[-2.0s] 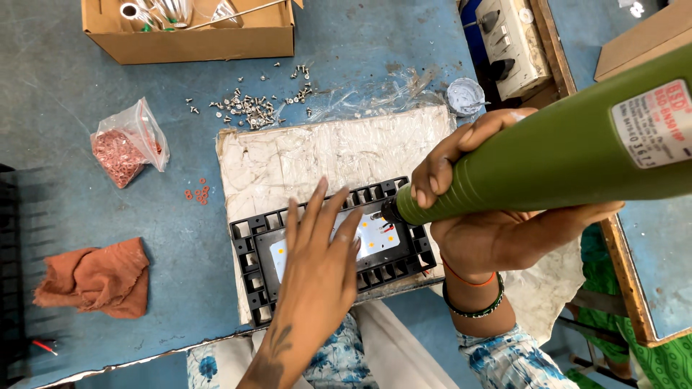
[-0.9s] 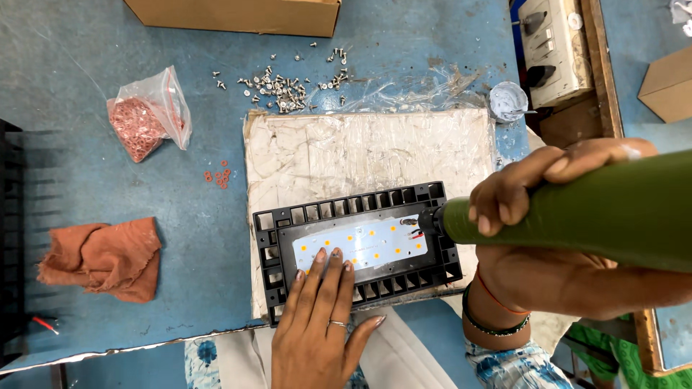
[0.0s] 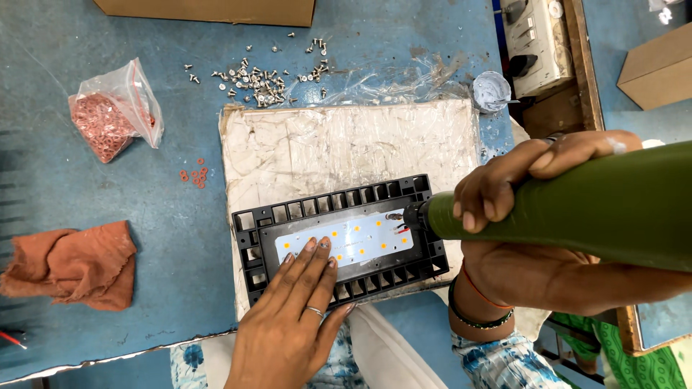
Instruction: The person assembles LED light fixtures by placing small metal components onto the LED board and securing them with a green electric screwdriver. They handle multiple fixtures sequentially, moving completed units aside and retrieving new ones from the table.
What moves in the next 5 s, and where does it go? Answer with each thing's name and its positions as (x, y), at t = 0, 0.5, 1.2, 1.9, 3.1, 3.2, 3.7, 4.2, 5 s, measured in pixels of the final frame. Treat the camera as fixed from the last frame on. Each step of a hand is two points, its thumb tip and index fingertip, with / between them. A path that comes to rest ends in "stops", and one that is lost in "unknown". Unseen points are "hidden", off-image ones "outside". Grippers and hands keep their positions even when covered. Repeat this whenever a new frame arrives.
green electric screwdriver: (589, 207) (557, 210) (522, 211) (522, 210) (569, 198) (611, 228) hidden hidden hidden
left hand: (346, 307)/(330, 265) (349, 302)/(331, 267) (358, 309)/(332, 268) (356, 308)/(333, 269) (351, 306)/(330, 270) (352, 306)/(331, 271) (352, 317)/(336, 281) (168, 207)/(166, 192) (177, 184)/(168, 184)
right hand: (690, 297)/(537, 179) (671, 294)/(539, 193) (631, 289)/(555, 196) (633, 292)/(556, 188) (662, 281)/(504, 175) outside/(507, 178) outside/(689, 194) outside/(646, 229) outside

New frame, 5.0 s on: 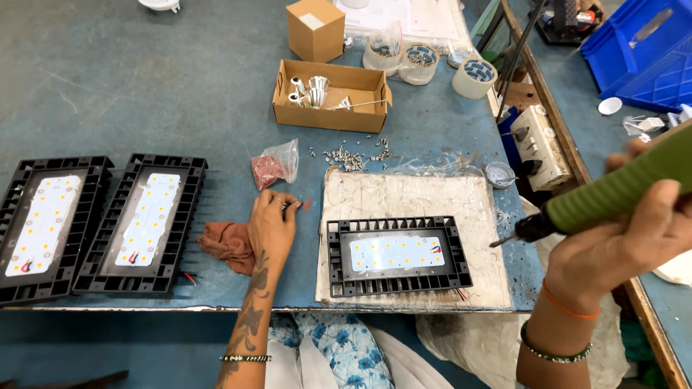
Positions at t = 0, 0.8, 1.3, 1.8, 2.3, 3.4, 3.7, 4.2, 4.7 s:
green electric screwdriver: (638, 184) (660, 115) stops
small silver screw: hidden hidden hidden hidden (325, 243) (342, 268) (348, 270) (382, 281) (375, 269)
small red washer: hidden hidden hidden (284, 206) (321, 239) (340, 267) (346, 270) (380, 281) (374, 269)
left hand: (297, 203)/(293, 203) (285, 201)/(282, 199) (279, 202)/(277, 200) (279, 198)/(277, 196) (309, 242)/(317, 237) (336, 273)/(343, 262) (336, 275)/(343, 264) (373, 287)/(376, 276) (367, 271)/(366, 262)
right hand: (651, 210)/(615, 186) (362, 169)/(362, 166) (368, 154)/(361, 151) (347, 141)/(346, 138) (333, 254)/(330, 250) (356, 273)/(355, 263) (361, 277)/(363, 270) (389, 283)/(390, 283) (413, 281)/(411, 272)

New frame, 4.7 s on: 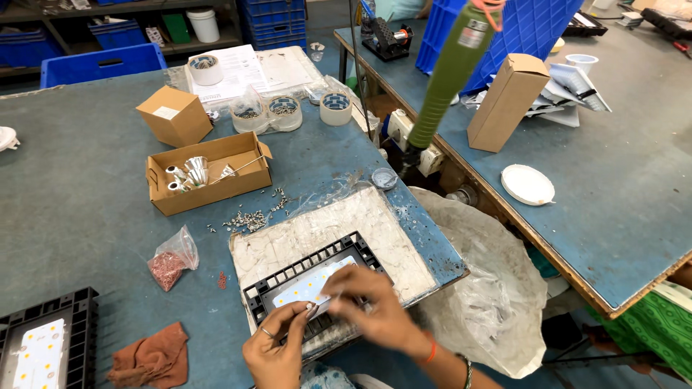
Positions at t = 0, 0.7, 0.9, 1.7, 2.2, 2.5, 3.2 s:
green electric screwdriver: (449, 81) (476, 119) (440, 145) (386, 183) (387, 189) stops
small silver screw: (310, 307) (312, 297) (329, 294) (351, 284) (354, 277) (354, 273) hidden
small red washer: (309, 307) (312, 297) (329, 294) (351, 285) (353, 279) (353, 274) hidden
left hand: (303, 312)/(300, 304) (306, 301)/(303, 294) (321, 298)/(320, 293) (348, 291)/(348, 287) (350, 287)/(350, 280) (340, 292)/(353, 276) (340, 290)/(348, 277)
right hand: (336, 302)/(332, 295) (533, 109)/(473, 99) (501, 128)/(425, 153) (459, 184)/(390, 202) (445, 192)/(384, 200) (430, 200)/(377, 202) (426, 203)/(374, 204)

